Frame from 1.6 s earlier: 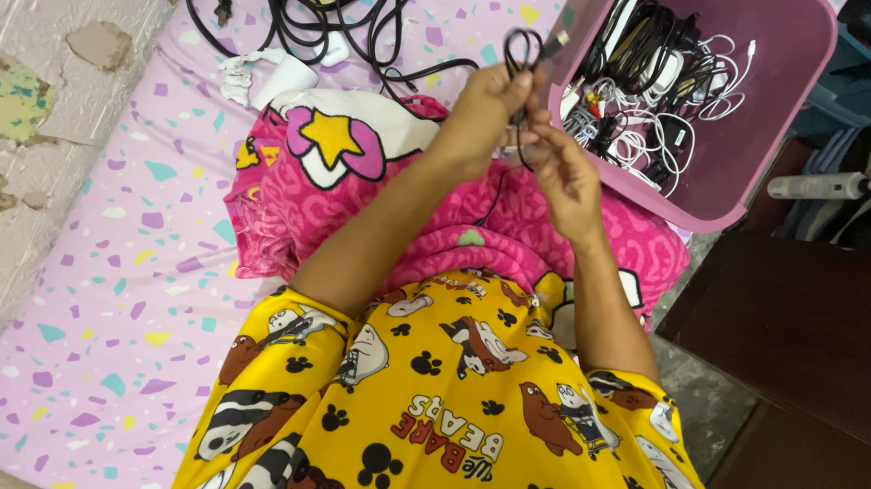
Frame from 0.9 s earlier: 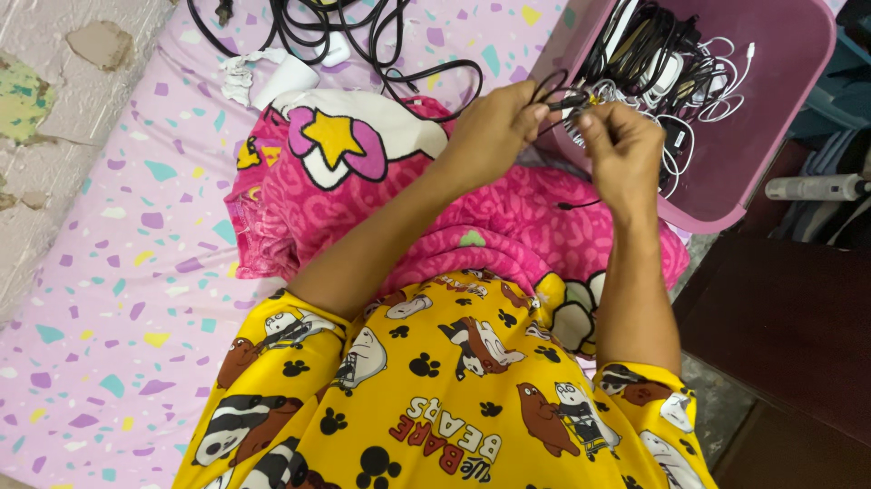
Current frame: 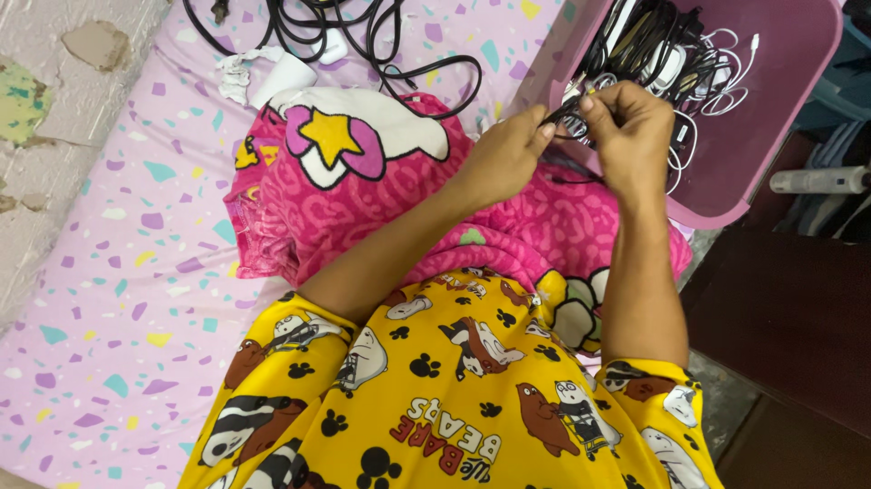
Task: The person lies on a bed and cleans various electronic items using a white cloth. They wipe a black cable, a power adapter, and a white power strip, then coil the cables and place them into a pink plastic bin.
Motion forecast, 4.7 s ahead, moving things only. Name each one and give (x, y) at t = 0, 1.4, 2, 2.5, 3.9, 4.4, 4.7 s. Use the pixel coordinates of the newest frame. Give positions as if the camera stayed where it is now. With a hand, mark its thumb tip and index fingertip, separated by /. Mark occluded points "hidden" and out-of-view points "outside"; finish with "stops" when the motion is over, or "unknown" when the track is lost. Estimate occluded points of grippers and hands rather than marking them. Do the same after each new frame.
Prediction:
thin black USB cable: (563, 114) (531, 114) (576, 140) (568, 139) (579, 140) (561, 102) (569, 102)
left hand: (551, 123)/(545, 131) (524, 121)/(528, 123) (554, 140)/(566, 141) (546, 141)/(556, 139) (563, 143)/(558, 161) (548, 105)/(554, 122) (548, 97)/(553, 115)
right hand: (584, 99)/(588, 113) (560, 203)/(544, 184) (584, 153)/(594, 156) (598, 120)/(598, 112) (605, 106)/(605, 98) (580, 112)/(578, 113) (590, 156)/(552, 129)

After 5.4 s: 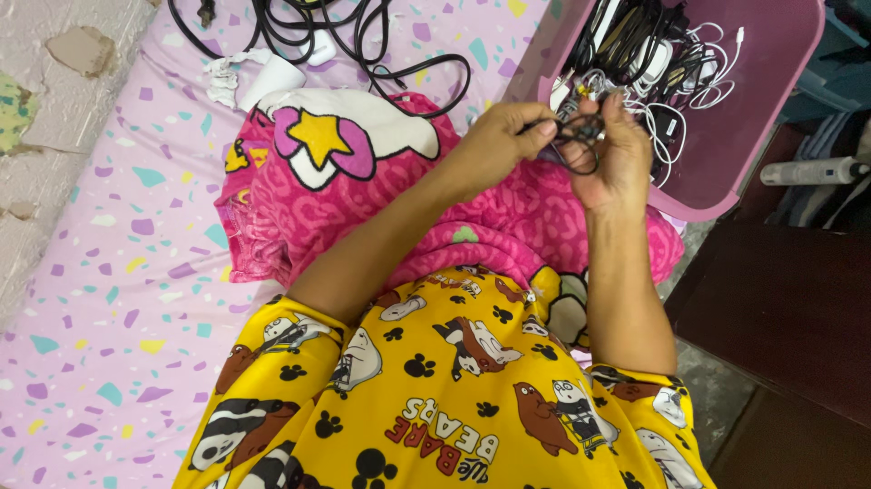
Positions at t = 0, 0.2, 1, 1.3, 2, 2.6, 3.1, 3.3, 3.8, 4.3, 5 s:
thin black USB cable: (572, 133) (568, 132) (564, 127) (560, 116) (681, 116) (661, 138) (635, 142) (634, 125) hidden hidden hidden
left hand: (555, 126)/(557, 141) (550, 122)/(554, 138) (547, 119)/(552, 133) (544, 112)/(537, 114) (656, 122)/(667, 111) (643, 156)/(635, 148) (622, 155)/(620, 163) (628, 147)/(622, 154) (663, 119)/(655, 118) outside outside
right hand: (618, 95)/(606, 100) (597, 104)/(597, 92) (586, 105)/(588, 107) (600, 116)/(594, 101) (716, 110)/(723, 99) (689, 126)/(687, 119) (660, 136)/(659, 128) (660, 132)/(657, 121) (663, 106)/(666, 94) outside outside

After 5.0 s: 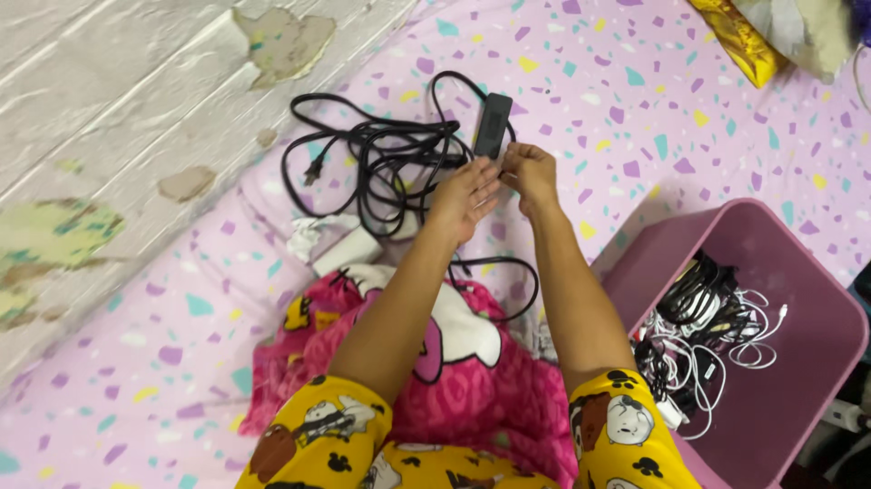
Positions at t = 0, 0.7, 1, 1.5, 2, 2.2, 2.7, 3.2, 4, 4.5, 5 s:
white power strip with black cord: (493, 126) (498, 125) (512, 129) (531, 136) (574, 226) (541, 296) (502, 312) (506, 303) stops
small white cloth: (546, 340) (546, 340) (546, 340) (546, 340) (546, 340) (546, 340) (546, 340) (540, 314) (496, 349) (523, 300) (490, 348)
left hand: (476, 166)/(486, 158) (472, 166)/(482, 164) (466, 160)/(492, 174) (482, 166)/(525, 179) (498, 208)/(567, 229) (509, 273)/(552, 286) (485, 303)/(505, 295) (488, 285)/(509, 282) (488, 290)/(510, 277) (489, 291)/(508, 280) (489, 285)/(516, 279)
right hand: (509, 153)/(507, 147) (495, 144)/(506, 143) (505, 156)/(520, 145) (531, 168)/(556, 147) (571, 216)/(604, 209) (539, 297)/(568, 282) (545, 315)/(546, 299) (546, 312)/(542, 304) (507, 346)/(492, 322) (531, 296)/(525, 275) (509, 355)/(493, 329)

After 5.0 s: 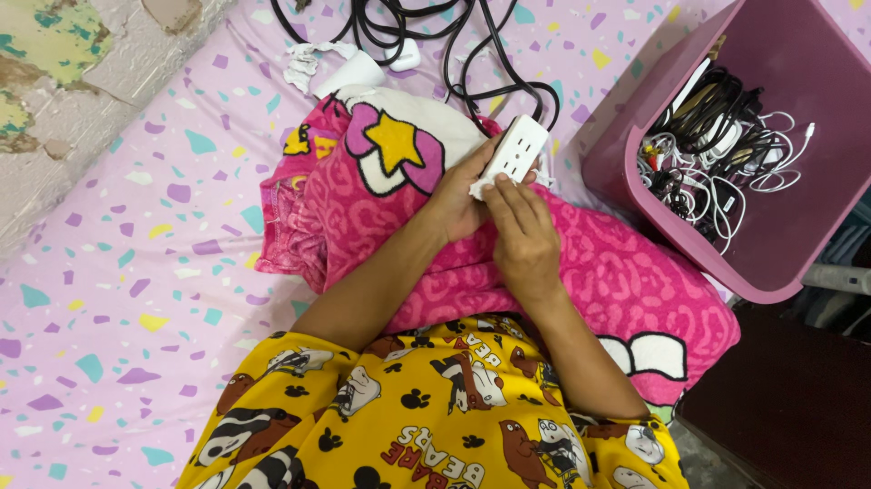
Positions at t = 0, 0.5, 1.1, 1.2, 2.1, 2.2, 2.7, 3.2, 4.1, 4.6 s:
small white cloth: (482, 187) (521, 129) (479, 197) (478, 194) (495, 177) (497, 175) (507, 165) (573, 146) (563, 140) (590, 157)
left hand: (488, 142)/(520, 135) (477, 142)/(515, 140) (468, 130)/(521, 132) (466, 133)/(518, 132) (470, 135)/(516, 132) (470, 136)/(519, 134) (462, 139)/(513, 144) (476, 137)/(521, 134) (495, 146)/(519, 142) (510, 157)/(526, 136)
right hand: (509, 215)/(491, 186) (536, 156)/(526, 125) (510, 221)/(492, 192) (507, 216)/(489, 187) (533, 209)/(516, 179) (520, 214)/(508, 188) (507, 184)/(493, 151) (547, 174)/(542, 150) (537, 160)/(525, 132) (558, 164)/(569, 141)

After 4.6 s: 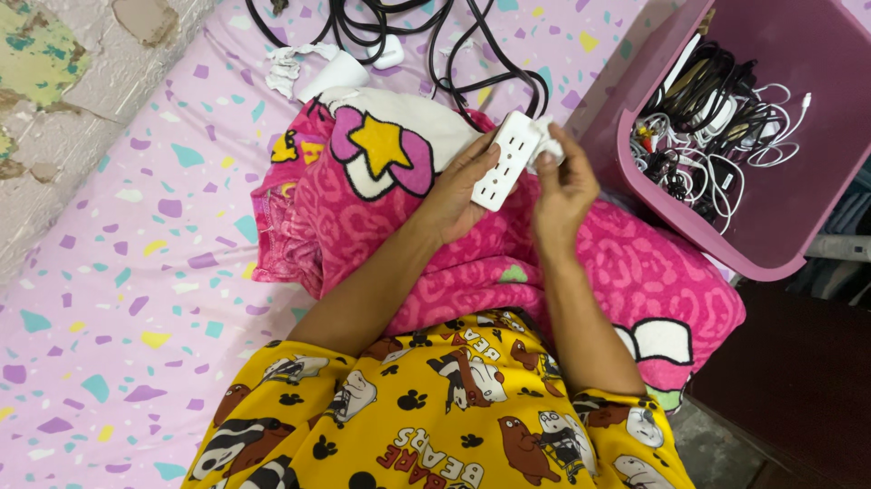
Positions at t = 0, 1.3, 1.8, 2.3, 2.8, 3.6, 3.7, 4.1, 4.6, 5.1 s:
small white cloth: (547, 141) (523, 183) (545, 157) (529, 186) (561, 142) (523, 192) (535, 168) (527, 130) (475, 200) hidden
left hand: (496, 149)/(512, 127) (494, 149)/(512, 125) (499, 150)/(515, 126) (499, 152)/(516, 130) (505, 159)/(522, 130) (505, 153)/(521, 125) (506, 153)/(520, 124) (497, 153)/(511, 128) (438, 128)/(518, 129) (445, 135)/(513, 139)
right hand: (545, 152)/(554, 128) (520, 193)/(528, 168) (537, 165)/(547, 142) (524, 197)/(534, 171) (555, 153)/(567, 127) (522, 201)/(527, 179) (536, 180)/(539, 157) (538, 166)/(525, 135) (493, 230)/(475, 200) (513, 161)/(505, 142)

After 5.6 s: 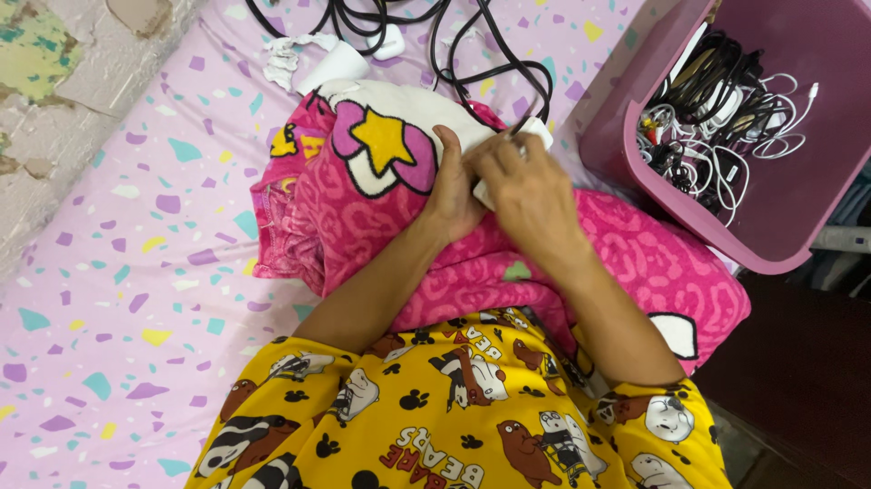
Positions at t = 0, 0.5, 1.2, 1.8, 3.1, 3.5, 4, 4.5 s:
white power strip with black cord: (512, 163) (515, 165) (512, 163) (508, 165) (462, 188) (455, 222) (450, 244) (444, 251)
small white cloth: hidden hidden (528, 109) (522, 112) (457, 199) (476, 184) (481, 180) (474, 188)
left hand: (433, 129)/(512, 132) (443, 128)/(517, 133) (495, 145)/(517, 126) (492, 143)/(513, 127) (432, 171)/(459, 155) (444, 211)/(455, 185) (452, 217)/(459, 196) (448, 224)/(456, 220)
right hand: (492, 179)/(483, 159) (499, 179)/(488, 158) (539, 131)/(531, 109) (531, 140)/(523, 113) (477, 224)/(454, 203) (483, 198)/(479, 178) (485, 182)/(477, 175) (474, 181)/(457, 177)

